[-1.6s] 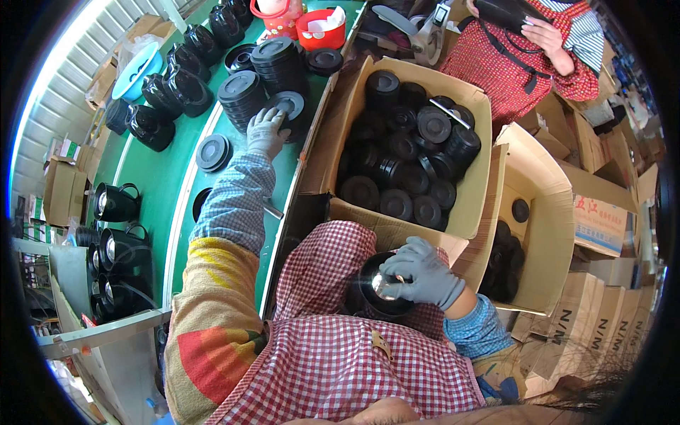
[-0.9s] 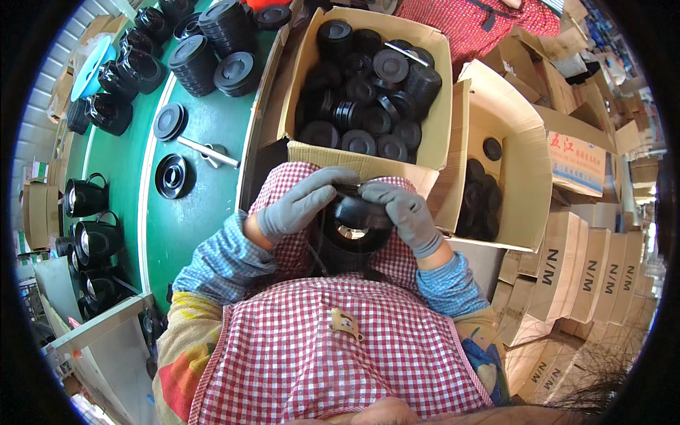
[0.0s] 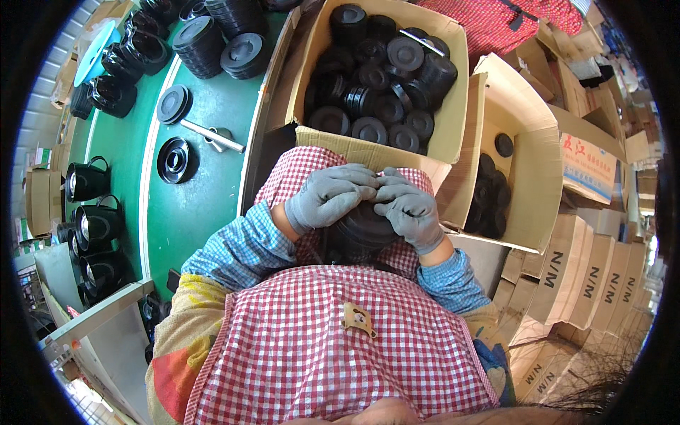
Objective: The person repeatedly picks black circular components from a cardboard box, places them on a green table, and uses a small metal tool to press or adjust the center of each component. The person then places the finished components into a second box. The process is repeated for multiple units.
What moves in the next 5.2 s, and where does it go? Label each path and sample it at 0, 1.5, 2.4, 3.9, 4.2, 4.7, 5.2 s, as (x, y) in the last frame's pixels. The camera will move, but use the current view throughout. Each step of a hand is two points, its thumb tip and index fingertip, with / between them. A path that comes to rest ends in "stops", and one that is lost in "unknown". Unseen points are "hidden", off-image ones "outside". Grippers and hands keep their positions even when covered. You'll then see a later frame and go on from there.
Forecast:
black round base cap: (364, 219) (373, 209) (370, 211) hidden (368, 207) (373, 209) (373, 209)
metal T-handle tool: (216, 138) (216, 138) (216, 138) (216, 138) (216, 138) (217, 145) (381, 181)
left hand: (355, 199)/(372, 193) (363, 212)/(355, 145) (380, 171)/(383, 164) (384, 205)/(384, 198) (386, 192)/(398, 183) (197, 147)/(212, 129) (355, 185)/(347, 168)
right hand: (379, 211)/(382, 214) (376, 247)/(367, 206) (371, 252)/(348, 193) (349, 255)/(318, 228) (378, 241)/(352, 205) (400, 162)/(393, 131) (395, 185)/(385, 158)

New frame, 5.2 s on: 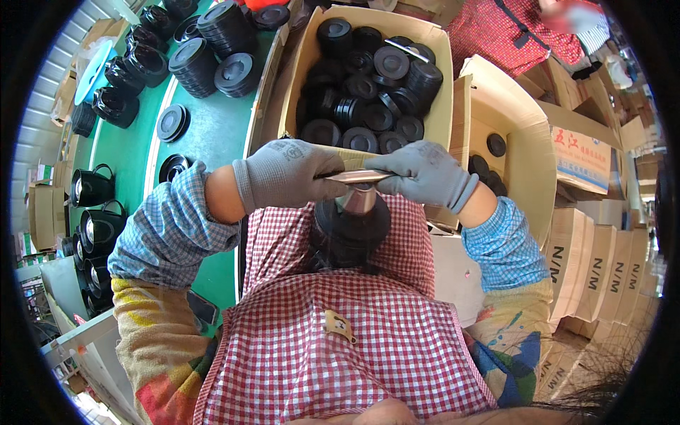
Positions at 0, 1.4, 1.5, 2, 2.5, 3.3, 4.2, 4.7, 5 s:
black thermos jug: (348, 236) (348, 236) (348, 236) (348, 236) (348, 236) (173, 152) (139, 86) stops
metal T-handle tool: (359, 185) (368, 197) (367, 199) (361, 203) (365, 184) (306, 120) (215, 145) stops
black thermos jug: (92, 187) (92, 187) (92, 187) (92, 187) (92, 187) (92, 187) (92, 187) (88, 180) (88, 135)
left hand: (338, 191)/(331, 176) (362, 202)/(354, 201) (364, 211)/(355, 206) (354, 201)/(351, 200) (362, 158)/(362, 144) (174, 183)/(175, 173) (152, 96)/(145, 99) (91, 182)/(86, 174) (96, 162)/(93, 147)
right hand: (377, 189)/(368, 164) (376, 218)/(345, 188) (376, 217)/(342, 191) (366, 222)/(358, 193) (377, 208)/(370, 195) (330, 143)/(328, 117) (353, 153)/(358, 140) (426, 182)/(426, 165) (409, 169)/(410, 152)

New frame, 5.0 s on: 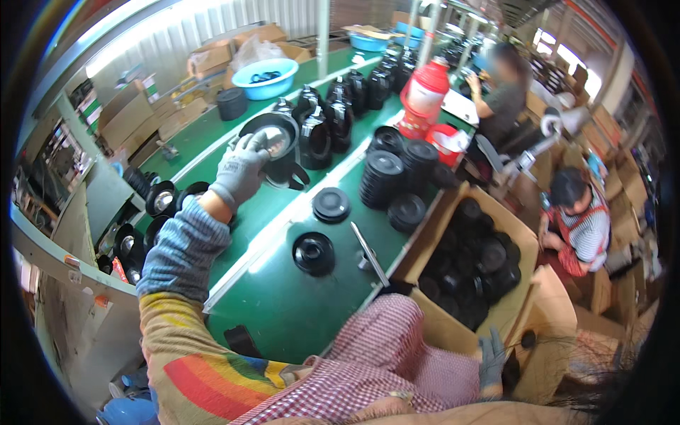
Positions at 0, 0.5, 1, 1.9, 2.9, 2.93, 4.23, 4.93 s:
black thermos jug: (272, 150) (439, 380) (441, 377) (461, 357) (448, 379) (447, 379) (456, 374) (450, 373)
black round base cap: (408, 210) (408, 210) (408, 210) (451, 259) (459, 368) (458, 368) (468, 362) (460, 363)
left hand: (252, 176)/(259, 161) (400, 359)/(412, 361) (409, 354)/(423, 355) (424, 260)/(440, 248) (460, 351)/(458, 356) (459, 351)/(458, 356) (457, 362)/(469, 320) (470, 351)/(477, 346)
right hand: (482, 338)/(485, 326) (469, 352)/(461, 332) (436, 379)/(442, 361) (508, 321)/(510, 301) (460, 381)/(460, 372) (460, 381)/(459, 372) (462, 380)/(463, 352) (437, 391)/(443, 352)

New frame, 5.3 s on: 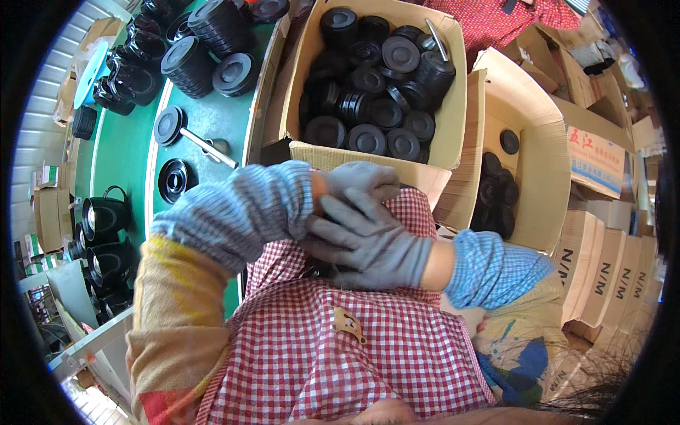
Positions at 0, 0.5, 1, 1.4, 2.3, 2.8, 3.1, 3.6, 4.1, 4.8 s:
metal T-handle tool: (211, 149) (211, 149) (211, 149) (217, 151) (373, 226) (362, 223) (377, 210) (368, 206) (381, 204) (415, 131)
black thermos jug: (345, 260) (341, 257) (343, 252) (358, 242) stops
left hand: (389, 205)/(396, 191) (390, 209)/(393, 196) (389, 195)/(386, 188) (197, 149)/(204, 132) (357, 225)/(362, 212) (365, 189)/(363, 189) (359, 163)/(360, 140) (426, 274)/(430, 259) (397, 293)/(387, 282) (300, 268)/(310, 256)
right hand: (346, 284)/(317, 249) (343, 282)/(312, 246) (330, 274)/(304, 243) (424, 200)/(426, 168) (389, 240)/(379, 196) (364, 266)/(342, 201) (419, 207)/(364, 156) (395, 163)/(345, 172) (379, 181)/(383, 185) (427, 139)/(420, 155)

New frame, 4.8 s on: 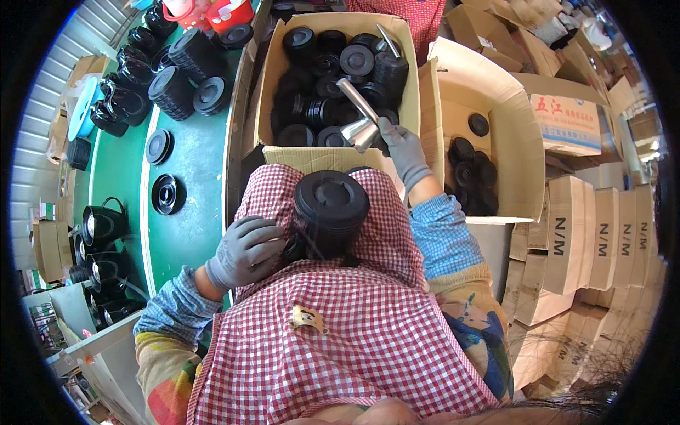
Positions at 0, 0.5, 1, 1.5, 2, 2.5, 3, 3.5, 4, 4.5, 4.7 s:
metal T-handle tool: (362, 115) (352, 116) (194, 166) (189, 169) (189, 169) (189, 169) (189, 169) (189, 169) (226, 132) (328, 179) (333, 184)
black thermos jug: (328, 220) (288, 216) (228, 246) (219, 236) (239, 237) (323, 226) (324, 231) (324, 217) (327, 223) stops
black round base cap: (331, 197) (282, 185) (205, 220) (198, 212) (226, 210) (322, 206) (321, 210) (324, 199) stops
left hand: (275, 249)/(281, 233) (259, 244)/(257, 239) (214, 284)/(216, 273) (219, 271)/(219, 266) (235, 271)/(231, 261) (292, 247)/(295, 236) (338, 197)/(354, 192) (322, 166)/(324, 160) (210, 156)/(206, 153) (317, 189)/(306, 177) (320, 190)/(319, 178)
right hand: (376, 120)/(376, 139) (374, 128)/(372, 134) (207, 163)/(209, 155) (214, 246)/(195, 203) (260, 250)/(233, 191) (340, 217)/(327, 185) (341, 250)/(299, 221) (336, 237)/(311, 191) (329, 166)/(322, 115) (348, 188)/(339, 167) (351, 197)/(344, 172)

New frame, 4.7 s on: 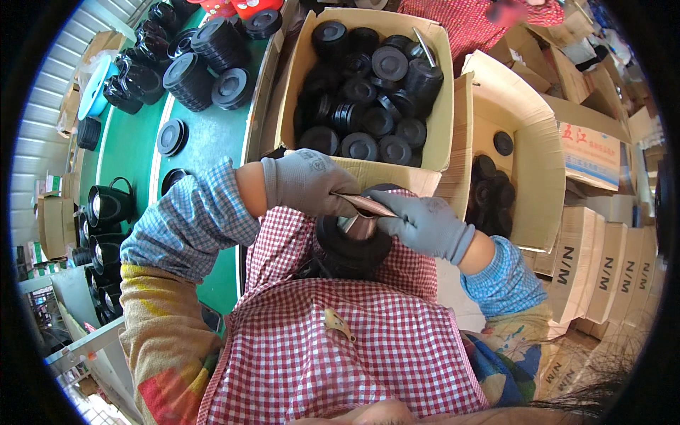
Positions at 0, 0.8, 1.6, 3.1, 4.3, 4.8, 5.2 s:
metal T-handle tool: (363, 211) (353, 216) (362, 199) (208, 168) stops
black thermos jug: (352, 248) (352, 248) (352, 248) (340, 233) (303, 238) (109, 130) (115, 117)
black round base cap: (355, 232) (355, 232) (355, 232) (340, 215) (336, 278) hidden hidden
left hand: (349, 215)/(347, 198) (357, 189)/(349, 196) (302, 166)/(306, 151) (311, 267)/(305, 256) (239, 226)/(271, 224) (124, 140)/(123, 139) (125, 115)/(123, 121)
right hand: (380, 225)/(374, 195) (370, 246)/(339, 200) (384, 224)/(379, 179) (351, 165)/(353, 122) (342, 272)/(325, 214) (391, 192)/(392, 176) (408, 204)/(409, 190)

